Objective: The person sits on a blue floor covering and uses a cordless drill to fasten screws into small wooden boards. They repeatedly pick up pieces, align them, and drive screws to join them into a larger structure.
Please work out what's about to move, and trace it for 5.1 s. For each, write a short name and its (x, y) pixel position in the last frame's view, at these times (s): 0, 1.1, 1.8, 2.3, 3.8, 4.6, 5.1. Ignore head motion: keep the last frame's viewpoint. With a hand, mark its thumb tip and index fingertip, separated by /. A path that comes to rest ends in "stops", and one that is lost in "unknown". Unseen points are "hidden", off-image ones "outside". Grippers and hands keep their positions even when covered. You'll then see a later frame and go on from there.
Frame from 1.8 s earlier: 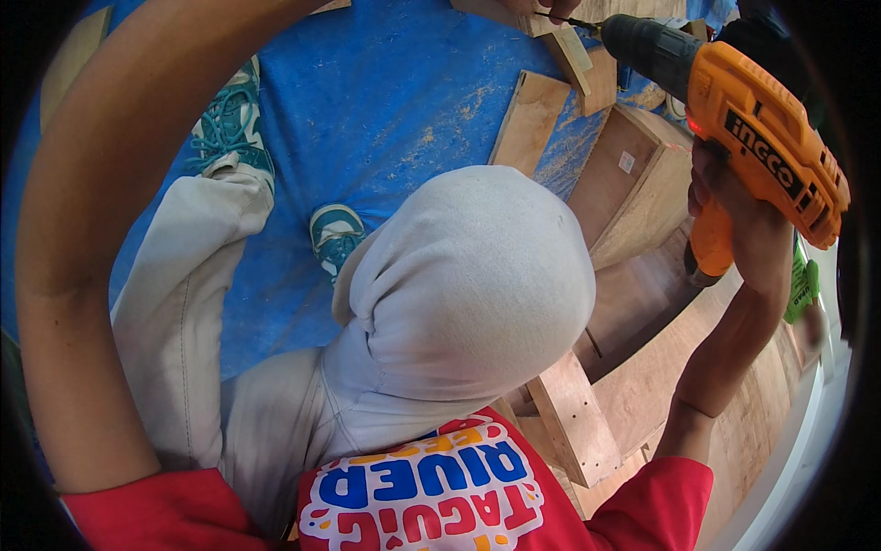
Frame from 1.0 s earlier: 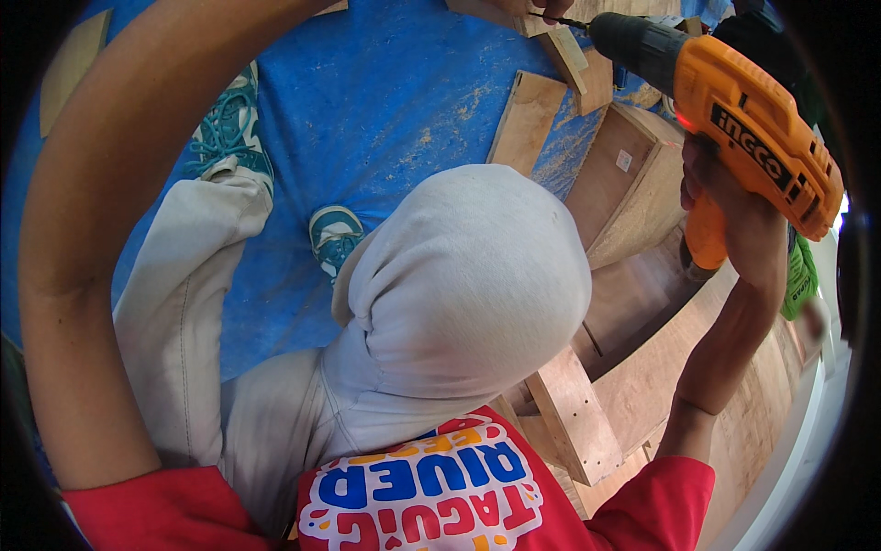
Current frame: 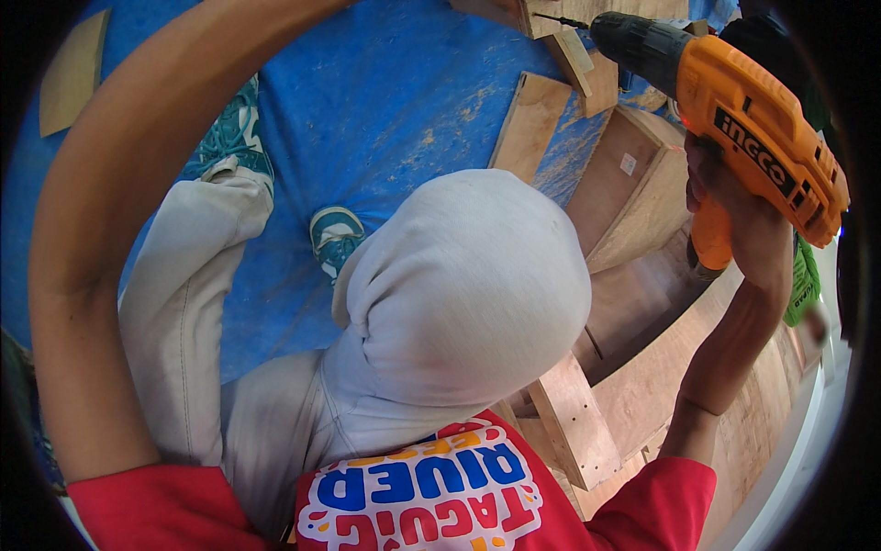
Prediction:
orange cordless drill: (730, 117) (719, 116) (714, 117) (707, 116) (690, 102) (683, 97) (675, 99)
right hand: (695, 160)/(692, 141) (687, 155)/(688, 141) (682, 155)/(679, 138) (675, 153)/(672, 129) (665, 145)/(666, 114) (661, 146)/(661, 111) (655, 140)/(653, 109)

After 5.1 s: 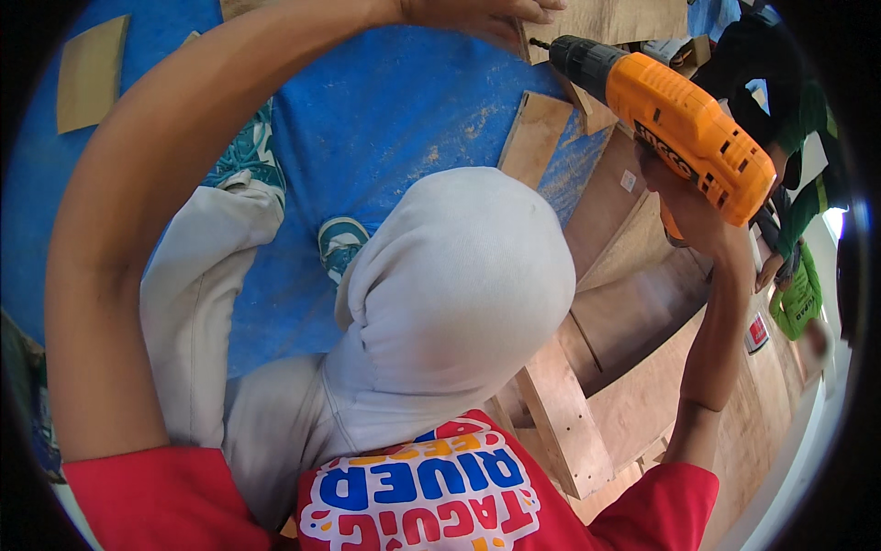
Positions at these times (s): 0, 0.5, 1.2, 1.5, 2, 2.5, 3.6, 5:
orange cordless drill: (665, 120) (660, 115) (626, 114) (660, 140) (455, 202) (411, 221) hidden (470, 265)
L-shaped plywood assembly: (600, 21) (600, 21) (600, 21) (600, 21) (600, 21) (600, 21) (469, 28) outside
left hand: (514, 37)/(542, 15) (508, 37)/(542, 16) (508, 25)/(537, 17) (489, 12)/(528, 10) unknown
right hand: (645, 160)/(643, 130) (638, 161)/(639, 126) (625, 150)/(626, 114) (639, 163)/(647, 136) (449, 213)/(465, 202) (407, 234)/(424, 224) (388, 310)/(393, 310) (430, 312)/(426, 311)

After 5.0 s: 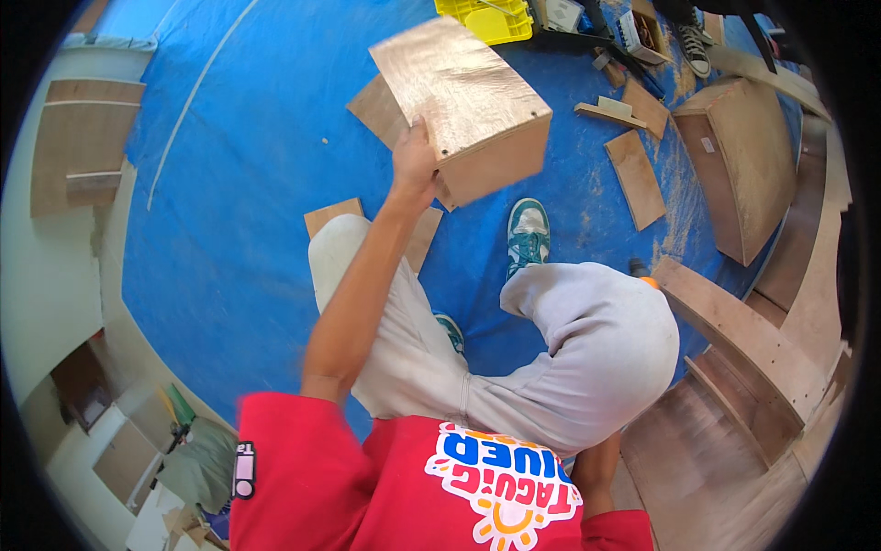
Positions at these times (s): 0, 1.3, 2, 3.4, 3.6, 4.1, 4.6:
orange cordless drill: (644, 278) (493, 157) (486, 148) (493, 176) (503, 186) (564, 107) (601, 105)
L-shaped plywood assembly: (463, 110) (453, 117) (463, 123) (476, 91) (477, 92) (481, 134) (483, 115)
left hand: (420, 117)/(436, 118) (421, 138)/(442, 142) (433, 138)/(459, 143) (443, 129)/(462, 146) (446, 132)/(463, 136) (425, 100)/(445, 106) (398, 102)/(411, 96)
right hand: (632, 327)/(631, 330) (486, 192)/(484, 165) (482, 193)/(497, 178) (510, 188)/(494, 168) (517, 188)/(504, 169) (565, 156)/(566, 132) (576, 144)/(587, 114)

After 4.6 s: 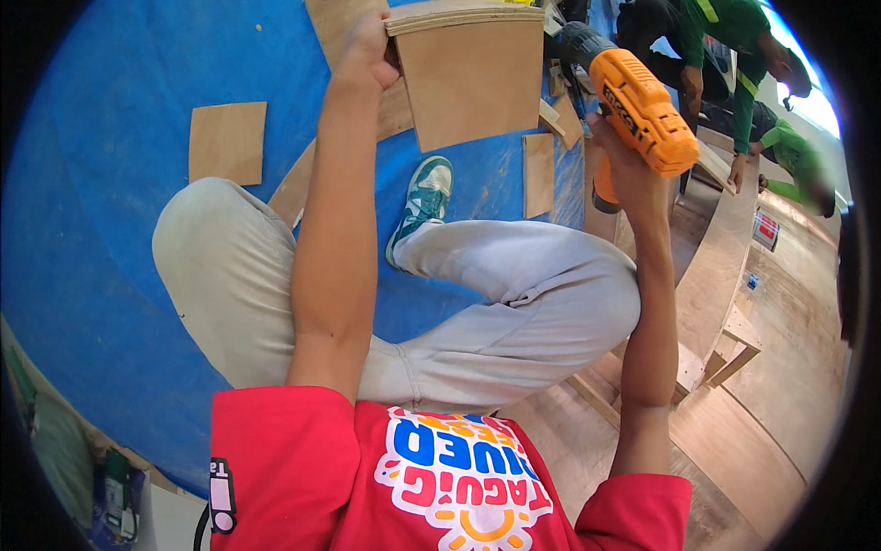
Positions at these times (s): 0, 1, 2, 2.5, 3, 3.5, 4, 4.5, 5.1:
orange cordless drill: (625, 105) (616, 82) (646, 92) (635, 87) (623, 91) (676, 132) (584, 203) (549, 224) (518, 211)
L-shaped plywood assembly: (468, 62) (482, 82) (493, 90) (488, 90) (439, 18) (431, 7) (488, 50) (517, 66) (508, 78)
left hand: (386, 13)/(404, 14) (407, 25)/(441, 30) (419, 13)/(454, 20) outside (405, 35)/(407, 11) (384, 35)/(384, 10) (412, 79)/(422, 54) (469, 71)/(475, 56) (470, 79)/(449, 67)
right hand: (592, 121)/(602, 104) (580, 81)/(581, 61) (596, 94)/(604, 77) (597, 84)/(595, 70) (588, 97)/(588, 88) (640, 136)/(639, 127) (562, 199)/(568, 196) (529, 219)/(534, 217) (499, 210)/(503, 209)

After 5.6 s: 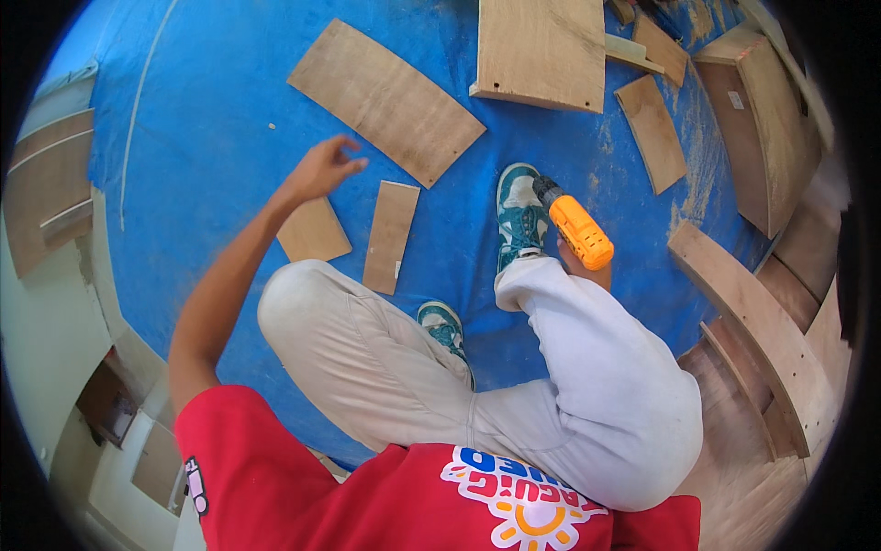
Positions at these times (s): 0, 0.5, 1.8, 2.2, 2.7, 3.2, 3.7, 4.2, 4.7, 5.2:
orange cordless drill: (575, 227) (557, 220) (638, 136) (637, 135) (643, 135) (658, 133) (663, 219) (689, 191) (713, 170) (704, 171)
black screw: hidden hidden hidden hidden outside (529, 28) (539, 84) hidden hidden hidden
left hand: (367, 165)/(360, 150) (360, 132)/(359, 108) outside outside outside (514, 29)/(523, 27) (536, 92)/(535, 83) (547, 82)/(555, 80) (557, 80)/(561, 73) (556, 80)/(562, 73)
right hand: (560, 255)/(565, 238) (550, 278)/(554, 261) (642, 152)/(661, 143) (646, 153)/(660, 142) (656, 148)/(665, 139) (652, 141)/(667, 136) (637, 230)/(632, 217) (646, 206)/(652, 193) (671, 177)/(673, 168) (663, 160)/(666, 150)

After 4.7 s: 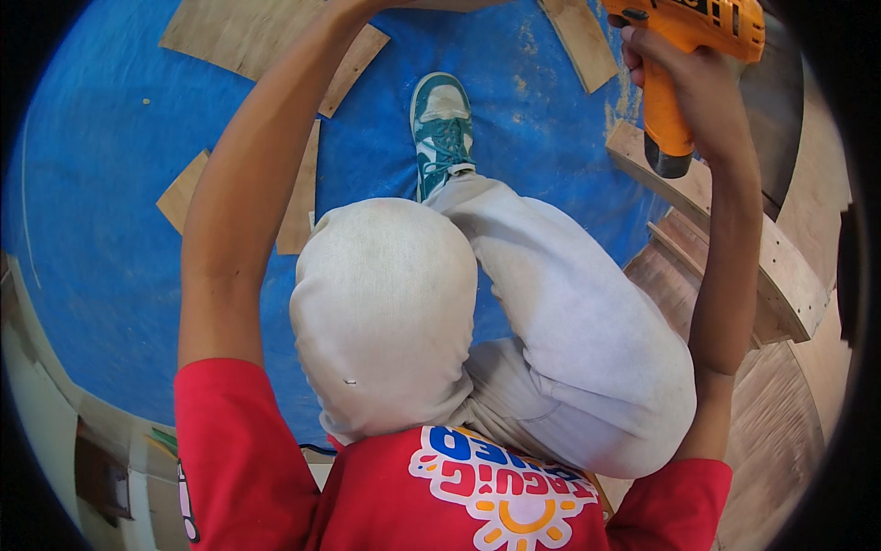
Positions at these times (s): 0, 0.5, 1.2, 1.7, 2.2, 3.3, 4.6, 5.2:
orange cordless drill: (674, 34) (671, 28) (687, 75) (693, 57) (686, 53) (690, 62) (691, 59) (684, 56)
right hand: (628, 40)/(624, 37) (620, 16)/(619, 10) outside outside outside outside stops

